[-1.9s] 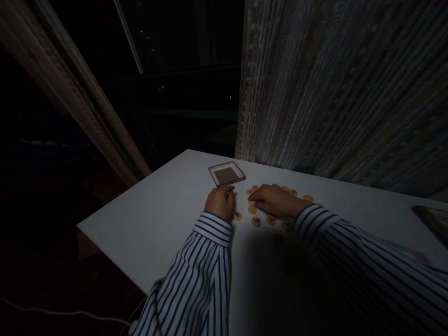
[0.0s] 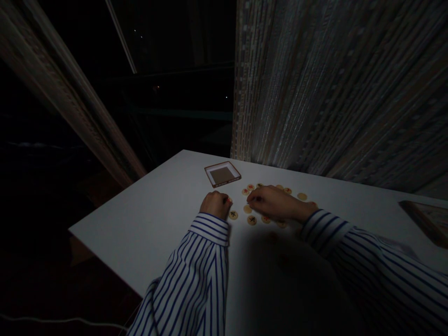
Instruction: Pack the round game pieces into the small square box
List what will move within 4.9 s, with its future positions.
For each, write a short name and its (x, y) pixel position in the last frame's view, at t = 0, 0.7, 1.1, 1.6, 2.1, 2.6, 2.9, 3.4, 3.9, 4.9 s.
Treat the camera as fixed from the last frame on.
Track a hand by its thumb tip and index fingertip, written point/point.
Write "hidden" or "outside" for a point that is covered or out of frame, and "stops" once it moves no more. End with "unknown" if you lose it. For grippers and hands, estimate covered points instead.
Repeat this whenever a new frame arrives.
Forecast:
round wooden game piece with red character: (247, 209) (247, 207) (248, 192) (246, 191) (247, 191) (260, 193) stops
left hand: (230, 201)/(230, 202) (230, 195)/(231, 190) (236, 195)/(237, 185) (248, 196)/(245, 187) (248, 195)/(248, 188) (246, 200)/(247, 195) (246, 201)/(244, 203) (245, 204)/(243, 206) (245, 204)/(244, 202) (257, 198)/(255, 187)
right hand: (252, 204)/(247, 204) (249, 210)/(244, 209) (247, 189)/(245, 194) (248, 187)/(246, 192) (249, 186)/(245, 192) (266, 183)/(261, 187) (278, 192)/(273, 193) (260, 202)/(262, 201) (258, 202)/(259, 200) (258, 188)/(256, 193)

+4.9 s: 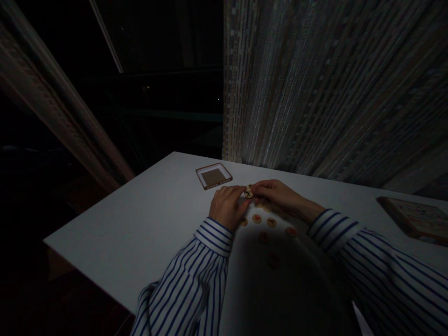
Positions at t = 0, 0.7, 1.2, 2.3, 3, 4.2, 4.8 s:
round wooden game piece with black character: (249, 193) (249, 196) (250, 205) hidden hidden hidden hidden
round wooden game piece with black character: (259, 203) (259, 203) (259, 203) (260, 202) (255, 193) (260, 201) hidden
left hand: (249, 200)/(247, 189) (247, 200)/(247, 191) (251, 207)/(249, 203) (252, 207)/(247, 203) (254, 202)/(253, 190) (261, 206)/(259, 198) (260, 202)/(255, 201)
right hand: (250, 190)/(248, 194) (255, 186)/(253, 190) (277, 195)/(273, 197) (262, 204)/(260, 203) (261, 195)/(259, 196) (271, 191)/(268, 196) (285, 201)/(279, 205)

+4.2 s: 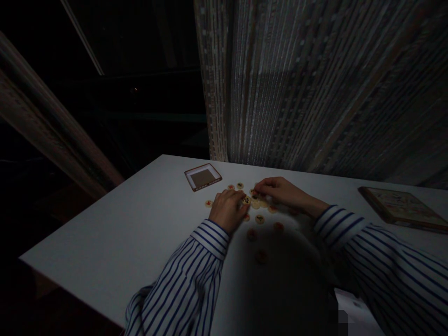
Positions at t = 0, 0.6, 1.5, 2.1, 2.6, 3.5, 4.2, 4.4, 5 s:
round wooden game piece with black character: (255, 204) (255, 204) (255, 202) (255, 200) (259, 192) (259, 185) hidden hidden hidden
left hand: (247, 204)/(246, 196) (247, 201)/(243, 200) (244, 196)/(243, 194) (246, 193)/(246, 188) (255, 189)/(256, 180) (265, 189)/(265, 182) (255, 206)/(253, 203) (255, 206)/(251, 204) (255, 205)/(253, 200)
right hand: (256, 189)/(254, 194) (271, 198)/(266, 202) (255, 206)/(258, 203) (257, 203)/(259, 201) (270, 190)/(269, 194) (271, 183)/(265, 189) (275, 196)/(272, 197) (275, 197)/(272, 198) (264, 205)/(265, 201)

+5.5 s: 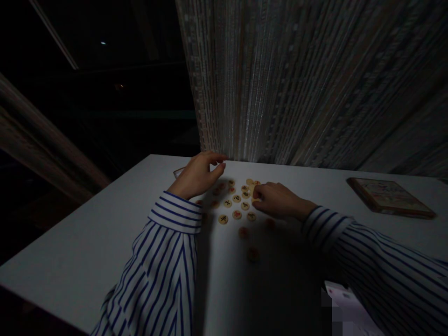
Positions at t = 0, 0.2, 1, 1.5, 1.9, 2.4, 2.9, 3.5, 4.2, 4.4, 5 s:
round wooden game piece with black character: (254, 200) (254, 199) (258, 182) (257, 181) (261, 178) (278, 181) (318, 199) (351, 190) (346, 193) (355, 190) (351, 193)
left hand: (225, 165)/(228, 159) (228, 167)/(230, 160) (255, 189)/(254, 175) (260, 187)/(258, 179) (264, 183)/(260, 176) (275, 190)/(273, 179) (308, 204)/(303, 189) (337, 199)/(333, 184) (334, 204)/(330, 182) (336, 187)/(329, 183) (335, 189)/(331, 189)
right hand: (255, 202)/(256, 200) (256, 202)/(257, 200) (260, 180)/(260, 184) (259, 180)/(259, 183) (280, 165)/(276, 171) (345, 160)/(331, 161) outside (389, 178)/(375, 179) (342, 195)/(337, 194) (350, 191)/(339, 190) (349, 192)/(333, 190)

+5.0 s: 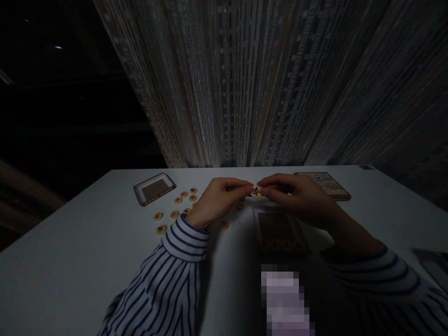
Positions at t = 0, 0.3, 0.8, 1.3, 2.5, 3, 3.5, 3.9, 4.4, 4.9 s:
round wooden game piece with black character: (256, 191) (257, 192) (258, 196) (263, 217) hidden hidden hidden hidden hidden (261, 234)
left hand: (254, 189)/(256, 188) (254, 190)/(256, 190) (255, 193)/(257, 193) (250, 212)/(254, 206) (254, 224)/(258, 221) (253, 224)/(258, 221) (253, 225)/(258, 222) (253, 225)/(259, 222) (250, 223)/(255, 215) (250, 249)/(255, 244)
right hand: (261, 191)/(256, 189) (260, 198)/(253, 193) (260, 201)/(254, 194) (271, 219)/(266, 221) (268, 227)/(259, 232) (265, 226)/(258, 232) (266, 226)/(258, 232) (265, 227)/(254, 229) (275, 226)/(274, 233) (278, 234)/(276, 236)

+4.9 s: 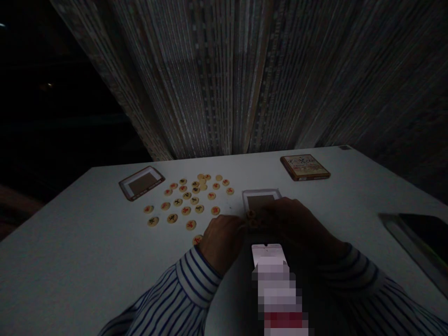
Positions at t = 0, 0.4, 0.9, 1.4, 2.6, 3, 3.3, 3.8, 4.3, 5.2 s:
left hand: (240, 229)/(245, 224) (243, 232)/(246, 220) (243, 233)/(249, 226) (241, 230)/(247, 223) (242, 234)/(246, 232) (243, 235)/(247, 231) (244, 235)/(247, 232) (223, 210)/(225, 208) (198, 208)/(197, 201) (199, 209)/(199, 199)
right hand: (266, 213)/(264, 216) (286, 201)/(282, 195) (286, 204)/(280, 204) (287, 203)/(283, 199) (286, 203)/(281, 200) (285, 203)/(282, 201) (286, 202)/(283, 199) (280, 184)/(274, 182) (225, 180)/(224, 183) (225, 188)/(225, 190)

